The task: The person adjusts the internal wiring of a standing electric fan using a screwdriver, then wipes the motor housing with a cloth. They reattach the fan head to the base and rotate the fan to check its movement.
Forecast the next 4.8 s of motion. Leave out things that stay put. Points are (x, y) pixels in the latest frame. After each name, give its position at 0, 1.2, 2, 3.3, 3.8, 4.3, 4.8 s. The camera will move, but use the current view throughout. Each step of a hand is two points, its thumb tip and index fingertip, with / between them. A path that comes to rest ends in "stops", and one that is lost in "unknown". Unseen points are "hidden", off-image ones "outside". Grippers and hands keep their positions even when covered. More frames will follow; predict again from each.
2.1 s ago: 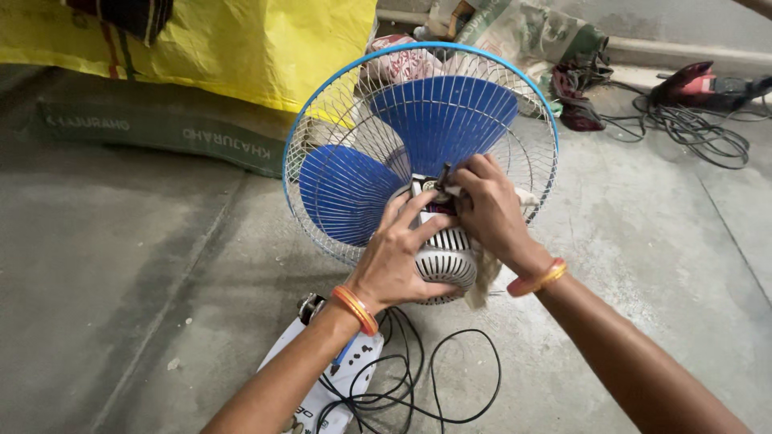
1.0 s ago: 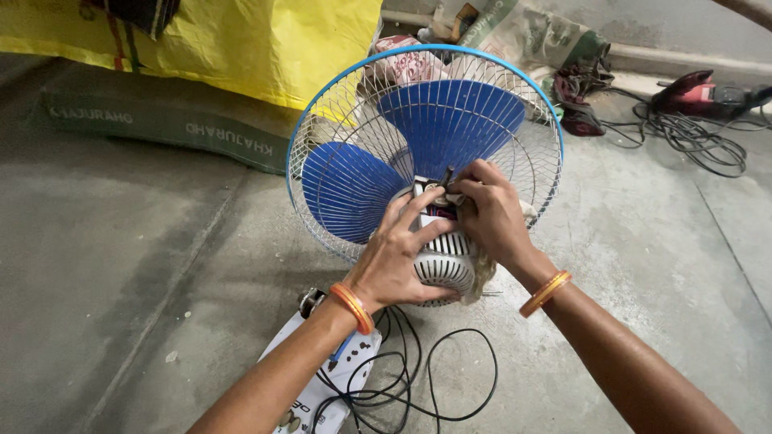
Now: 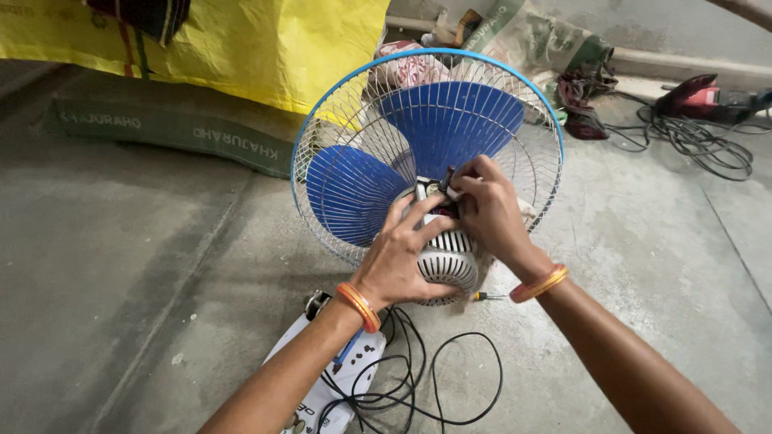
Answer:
beige cloth rag: (484, 257) (478, 265) (481, 271) (478, 231) (484, 239) (493, 230) (484, 217)
right hand: (467, 193)/(453, 178) (462, 206)/(452, 183) (467, 220)/(451, 200) (466, 192)/(446, 176) (454, 194)/(448, 174) (500, 161)/(506, 171) (486, 206)/(487, 184)

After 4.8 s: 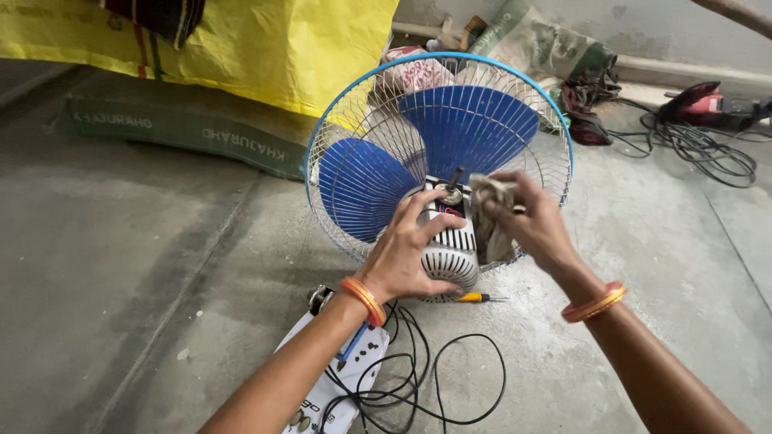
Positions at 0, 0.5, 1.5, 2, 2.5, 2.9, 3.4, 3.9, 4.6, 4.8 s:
beige cloth rag: (491, 217) (479, 218) (481, 234) (501, 235) (488, 227) (488, 227) (486, 228) (469, 208) (470, 215) (484, 227)
right hand: (493, 205)/(494, 184) (479, 212)/(461, 205) (461, 190)/(447, 179) (494, 194)/(476, 183) (487, 205)/(468, 198) (491, 195)/(474, 187) (487, 207)/(461, 193) (476, 216)/(449, 199) (476, 211)/(449, 197) (493, 214)/(469, 199)

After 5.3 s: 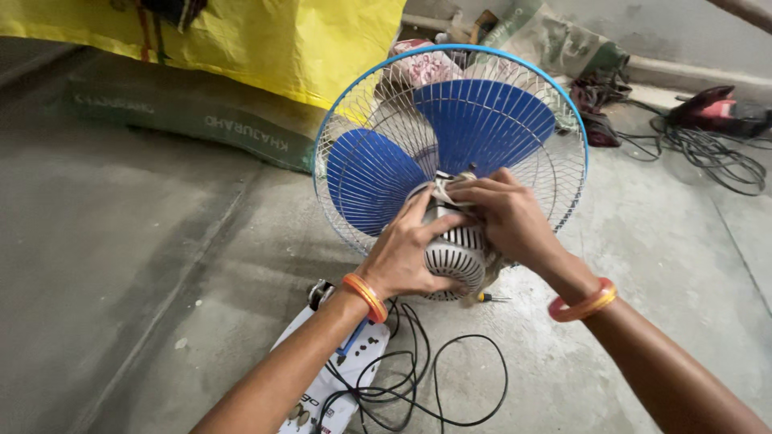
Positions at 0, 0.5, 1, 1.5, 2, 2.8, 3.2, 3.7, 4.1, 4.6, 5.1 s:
beige cloth rag: (481, 225) (493, 220) (499, 208) (498, 236) (492, 226) (500, 237) (453, 227) (287, 111) (329, 191) (315, 290) (305, 305)
left hand: (461, 286)/(470, 218) (459, 286)/(469, 221) (459, 291)/(470, 224) (464, 298)/(478, 230) (465, 301)/(477, 230) (476, 280)/(462, 212) (446, 235)/(445, 190) (306, 132)/(301, 136) (322, 166)/(314, 168) (387, 226)/(377, 218) (336, 276)/(335, 258)
right hand: (479, 212)/(452, 195) (493, 215)/(474, 201) (510, 186)/(496, 160) (479, 191)/(486, 179) (472, 171)/(480, 179) (505, 198)/(512, 178) (465, 219)/(456, 196) (452, 217)/(444, 213) (454, 222)/(445, 217) (457, 226)/(448, 219) (459, 226)/(447, 221)

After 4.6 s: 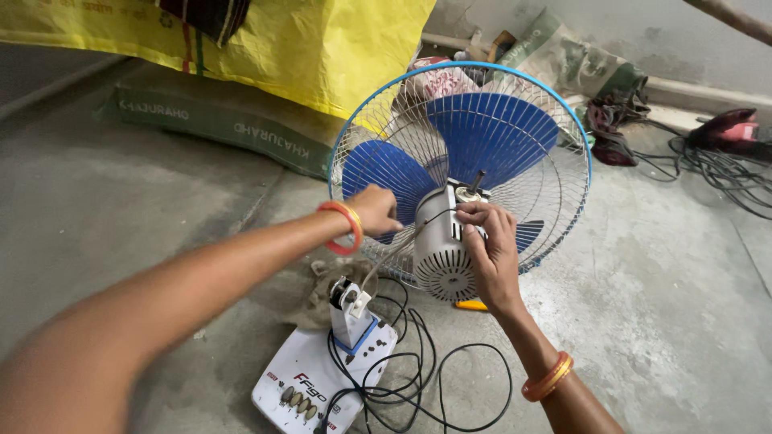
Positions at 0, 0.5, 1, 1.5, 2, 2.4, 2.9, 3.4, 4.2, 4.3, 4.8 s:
beige cloth rag: (329, 289) (320, 304) (364, 223) (412, 231) (408, 236) (412, 236) (415, 235) (419, 236) (412, 238) stops
left hand: (401, 230)/(392, 222) (350, 278)/(349, 260) (386, 159)/(370, 170) (450, 181)/(465, 182) (458, 193)/(460, 184) (454, 192)/(460, 184) (454, 191)/(457, 185) (455, 189)/(458, 181) (451, 191)/(458, 182) (450, 190)/(455, 184) (444, 193)/(457, 187)

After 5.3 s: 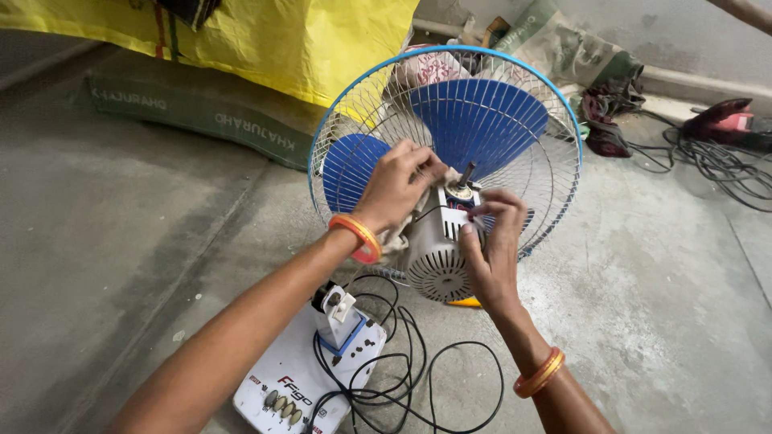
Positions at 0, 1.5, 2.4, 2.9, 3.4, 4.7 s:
beige cloth rag: (399, 230) (389, 233) (388, 241) (390, 246) stops
left hand: (442, 169)/(433, 173) (444, 173)/(436, 171) (443, 198)/(446, 191) (438, 191)/(438, 193) (429, 180)/(440, 185) (427, 187)/(436, 191)

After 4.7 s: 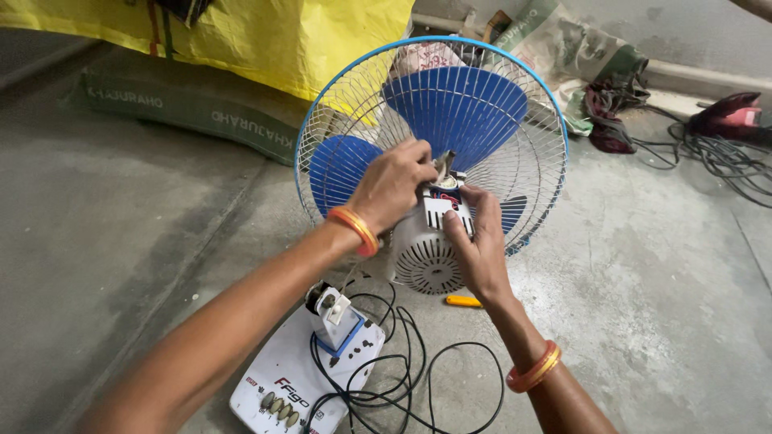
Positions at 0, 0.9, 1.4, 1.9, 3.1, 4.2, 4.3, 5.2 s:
beige cloth rag: (386, 241) (388, 244) (382, 252) (381, 259) (381, 260) (376, 271) (366, 253) (389, 175)
left hand: (423, 177)/(433, 181) (411, 193)/(431, 189) (409, 177)/(419, 167) (406, 195)/(416, 195) (423, 201)/(415, 202) (382, 219)/(376, 212) (385, 183)/(363, 177) (460, 196)/(458, 151)
right hand: (451, 215)/(465, 191) (453, 210)/(466, 189) (455, 212)/(468, 187) (455, 205)/(464, 185) (462, 206)/(466, 186) (467, 208)/(467, 188) (465, 209)/(464, 190) (455, 203)/(474, 153)

